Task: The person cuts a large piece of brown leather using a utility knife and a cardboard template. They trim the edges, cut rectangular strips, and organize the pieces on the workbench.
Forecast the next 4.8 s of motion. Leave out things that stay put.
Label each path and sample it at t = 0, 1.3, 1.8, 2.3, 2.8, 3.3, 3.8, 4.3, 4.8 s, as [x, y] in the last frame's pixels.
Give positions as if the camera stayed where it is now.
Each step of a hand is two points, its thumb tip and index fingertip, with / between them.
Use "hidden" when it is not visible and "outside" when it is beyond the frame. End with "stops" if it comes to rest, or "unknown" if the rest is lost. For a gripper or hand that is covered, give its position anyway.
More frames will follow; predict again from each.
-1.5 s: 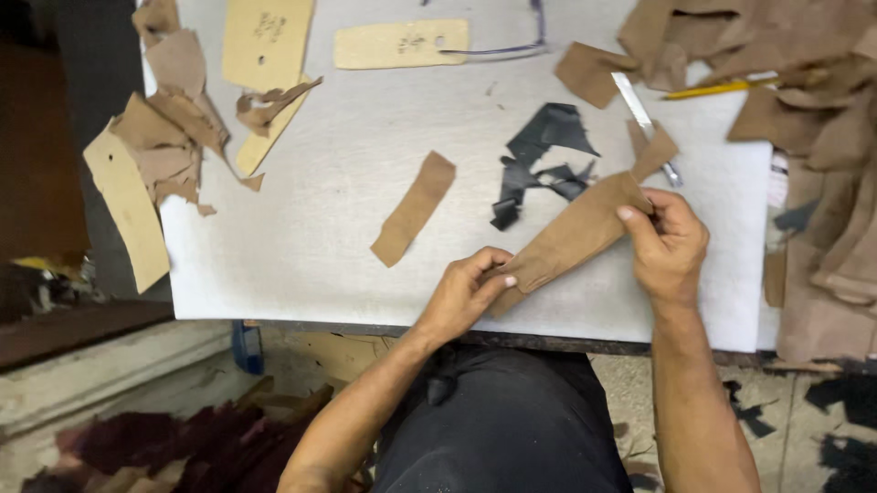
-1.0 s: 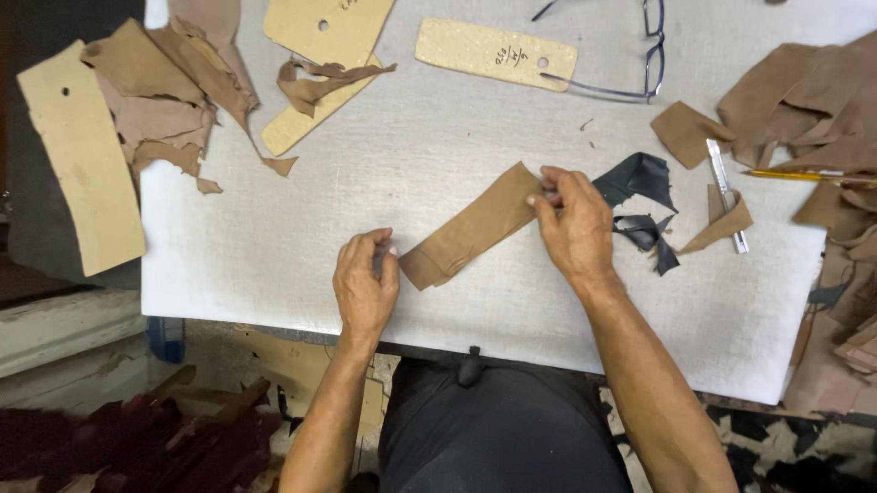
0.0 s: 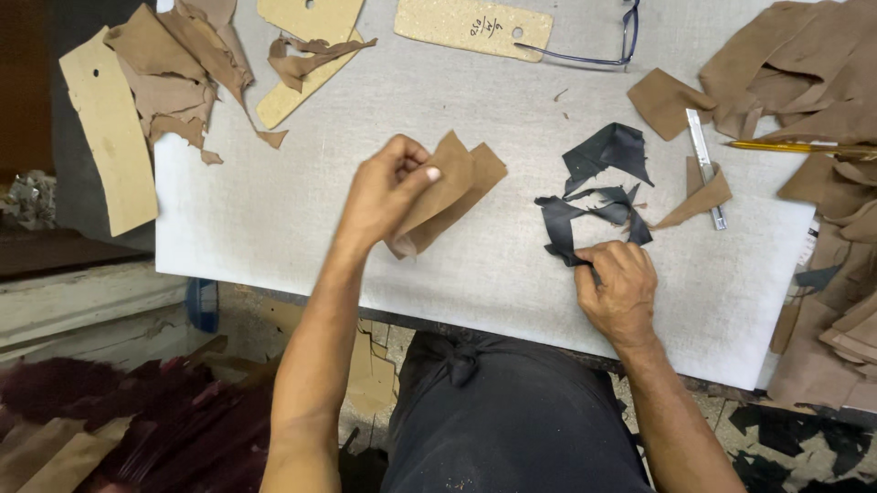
stack of brown leather strips: [436, 192] [484, 203] [485, 199] [495, 215] [558, 246] [592, 258] [617, 256] [591, 201] [603, 177]
ragged black leather scrap: [596, 194] [638, 176] stops
silver utility knife: [706, 168] [672, 235] [669, 214] stops
small folded brown leather piece: [666, 101] [596, 249] [547, 194] [550, 134] stops
thin tapered brown leather scrap: [702, 196] [707, 205] [728, 223] stops
wide rectangular brown leather strip: hidden hidden hidden hidden hidden hidden hidden [818, 78] [689, 165]
short brown leather strip: hidden hidden hidden [622, 166] [636, 244] [645, 257] hidden hidden hidden
left hand: [434, 172]/[429, 165] [486, 201]/[484, 192] [482, 189]/[484, 182] [493, 205]/[495, 205] [551, 254]/[553, 242] [583, 270]/[590, 269] [601, 248]/[625, 242] [581, 220]/[583, 165] [581, 207]/[579, 142]
right hand: [585, 264]/[583, 258] [623, 266]/[616, 254] [571, 184]/[567, 162] [628, 218]/[629, 195] [663, 301]/[681, 263] [689, 325]/[710, 325] [746, 185]/[761, 165] [848, 81]/[852, 70] [736, 156]/[730, 145]

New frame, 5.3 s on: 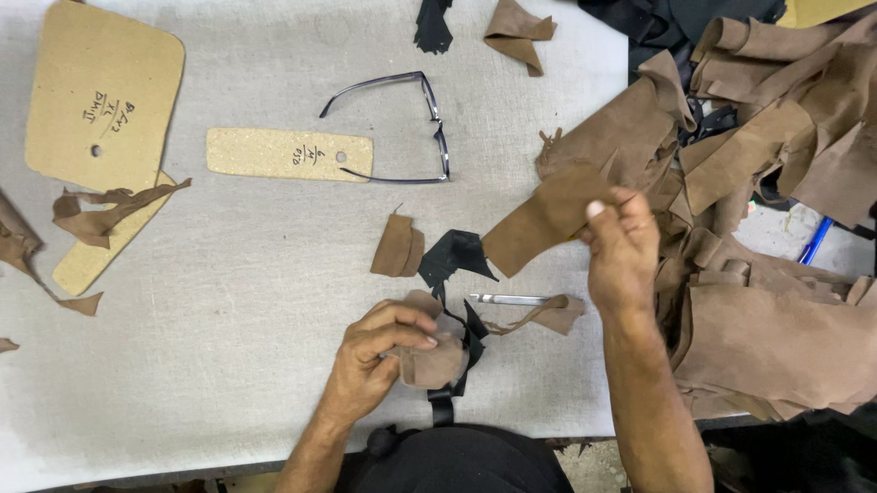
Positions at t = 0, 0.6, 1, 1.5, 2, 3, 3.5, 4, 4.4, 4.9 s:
stack of brown leather strips: [432, 349] [400, 380] [438, 365] [473, 375] [433, 318] [438, 341] [454, 340] [471, 342] [466, 335] [478, 344]
thin tapered brown leather scrap: [551, 315] [551, 315] [546, 316] [541, 318] [531, 359] stops
wide rectangular brown leather strip: [545, 219] [452, 248] stops
narrow grey-brown leather strip: [518, 34] [518, 34] [511, 199] [499, 313] [512, 310] [538, 303] [567, 298] stops
left hand: [418, 362]/[431, 340] [383, 374]/[406, 366] [409, 357]/[439, 343] [450, 370]/[471, 363] [409, 311]/[413, 307] [428, 328]/[429, 304] [429, 338]/[427, 345] [452, 351]/[447, 363] [455, 321]/[452, 297] [473, 349]/[467, 346]
right hand: [591, 205]/[589, 194] [541, 91]/[553, 57] [498, 260]/[483, 248] [548, 326]/[551, 308] [544, 330]/[540, 316] [569, 277]/[574, 259] [592, 290]/[616, 264] [505, 340]/[503, 324] [504, 333]/[502, 313] [496, 355]/[500, 331]

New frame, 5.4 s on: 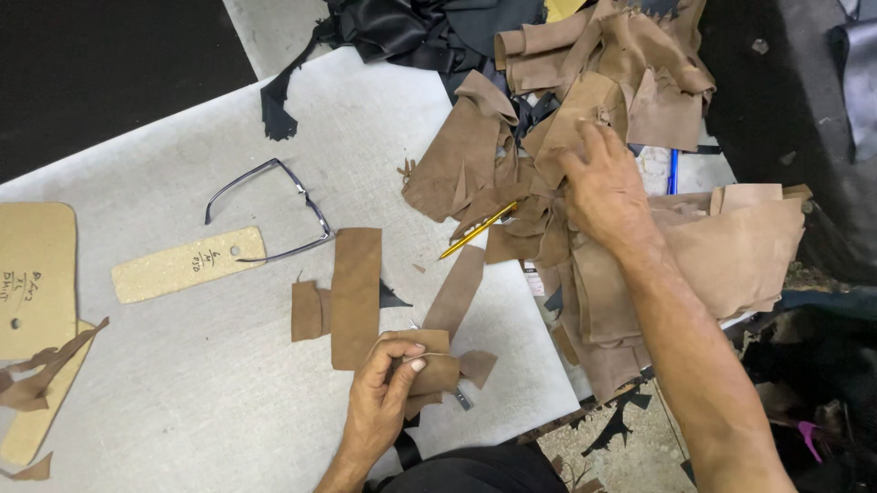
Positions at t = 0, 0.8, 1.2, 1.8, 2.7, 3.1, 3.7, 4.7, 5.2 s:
stack of brown leather strips: [425, 367] [368, 405] [377, 401] [429, 395] [445, 382] [432, 391] [333, 486] outside [445, 466]
narrow brown leather strip: [578, 120] [472, 308] [467, 327] stops
broad brown leather strip: hidden [569, 123] [569, 123] [569, 123] [460, 306] hidden hidden hidden hidden
left hand: [419, 362]/[419, 352] [361, 413]/[353, 401] [376, 397]/[379, 384] [431, 399]/[427, 375] [441, 387]/[428, 339] [446, 413]/[442, 386] outside/[324, 492] outside/[401, 488] [456, 476]/[445, 453]
right hand: [577, 176]/[560, 149] [501, 364]/[481, 346] [540, 278]/[539, 260] [552, 226]/[548, 208] [473, 362]/[463, 352] [563, 181]/[571, 169] [537, 376]/[538, 365] [540, 307]/[541, 292] [578, 285]/[567, 272]

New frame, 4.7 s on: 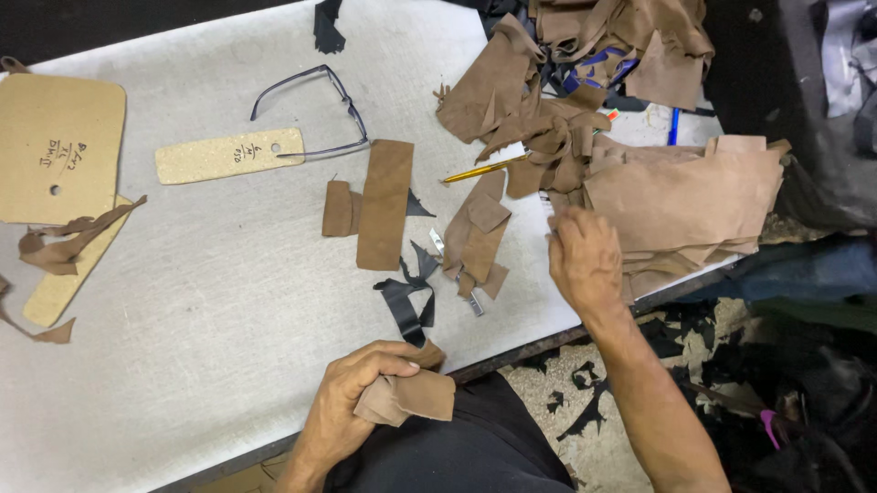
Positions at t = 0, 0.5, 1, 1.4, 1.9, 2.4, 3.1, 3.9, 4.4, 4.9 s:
stack of brown leather strips: [408, 392] [455, 360] [495, 344] [495, 325] [495, 347] [472, 320] [518, 328] [548, 281] [538, 303] [530, 308]
large ragged brown leather piece: [491, 85] [491, 85] [491, 85] [491, 85] [491, 85] [491, 85] [491, 85] [491, 85] [484, 89] [457, 70]
short brown leather strip: hidden [560, 207] [586, 206] [512, 291] hidden hidden hidden hidden hidden hidden
left hand: [416, 398]/[416, 371] [465, 371]/[457, 348] [499, 350]/[490, 312] [508, 339]/[502, 314] [505, 376]/[496, 345] [481, 320]/[468, 304] [497, 331]/[517, 282] [517, 297]/[548, 276] [522, 318]/[546, 300] [512, 321]/[536, 303]
right hand: [549, 234]/[552, 219] [585, 215]/[578, 200] [587, 216]/[587, 198] [537, 234]/[528, 210] [543, 216]/[543, 212] [529, 297]/[516, 285] [598, 107]/[609, 81] [572, 242]/[557, 231] [528, 87]/[510, 64] unknown

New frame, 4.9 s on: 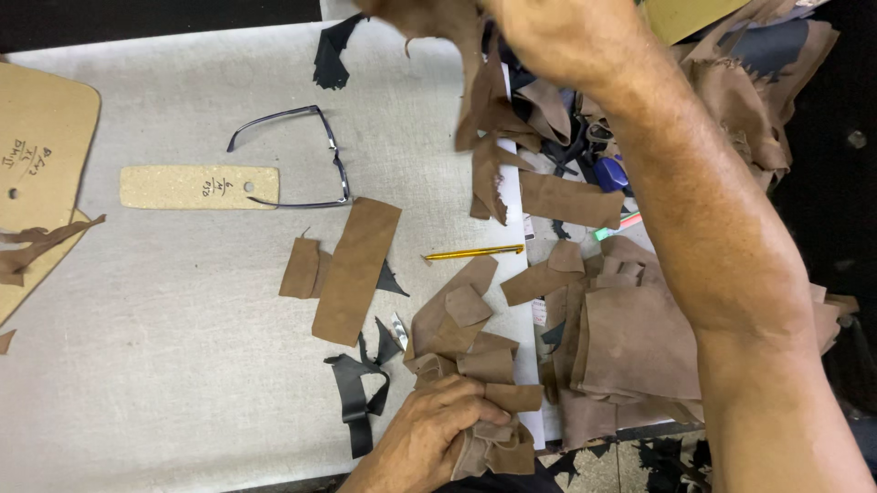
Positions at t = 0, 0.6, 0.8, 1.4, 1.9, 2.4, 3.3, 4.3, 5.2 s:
stack of brown leather strips: [491, 422] [485, 419] [475, 377] [474, 491] [381, 455] [358, 389] [377, 475] [360, 438] [244, 474]
rounded brown leather strip: hidden [546, 111] [546, 111] [549, 152] [428, 318] [432, 304] [453, 314] stops
large ragged brown leather piece: [470, 135] [432, 107] stops
left hand: [469, 429]/[497, 420] [483, 433]/[473, 341] [474, 382]/[455, 308] outside/[471, 484] [355, 484]/[351, 423] [299, 393]/[291, 366] outside/[355, 437] [334, 462]/[320, 439] [236, 454]/[202, 432]

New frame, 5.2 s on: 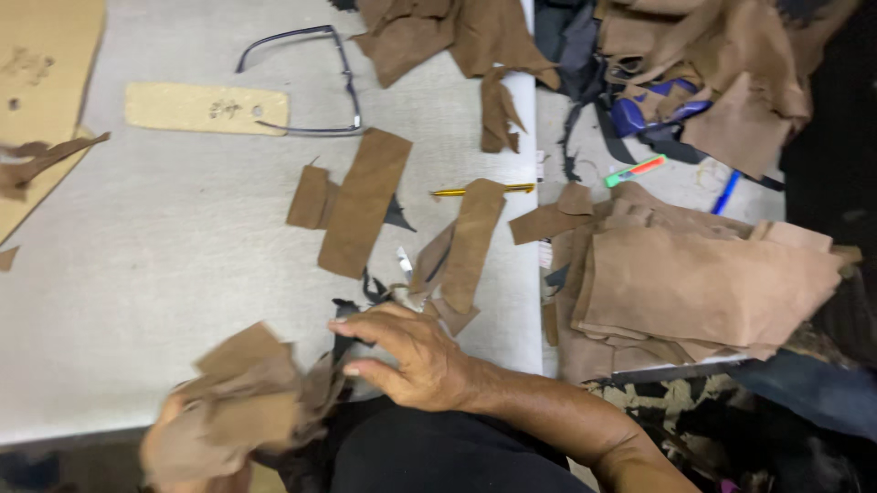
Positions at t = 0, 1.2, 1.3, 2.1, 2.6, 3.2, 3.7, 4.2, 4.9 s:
stack of brown leather strips: [247, 404] [237, 310] stops
thin tapered brown leather scrap: [448, 313] [448, 313] [448, 313] hidden hidden hidden hidden hidden [424, 327]
narrow grey-brown leather strip: hidden [429, 207] [413, 212] [448, 295] [448, 295] [448, 295] [456, 284] [491, 280] [482, 245]
rounded brown leather strip: [469, 246] hidden hidden [475, 283] [479, 290] [463, 322] [463, 292] [495, 285] [487, 253]
left hand: [240, 382]/[206, 361] [436, 219]/[422, 207] [412, 222]/[397, 201] [376, 313]/[377, 294] [440, 342]/[437, 330] [415, 329]/[420, 316] [416, 311]/[401, 304] [447, 327]/[442, 318] [402, 332]/[398, 319]
right hand: [357, 370]/[345, 324] [532, 258]/[533, 245] [535, 247]/[541, 227] [518, 279]/[528, 252] [526, 291]/[532, 285] [513, 313]/[514, 301] [499, 283]/[513, 273] [534, 243]/[550, 240] [695, 284]/[701, 284]

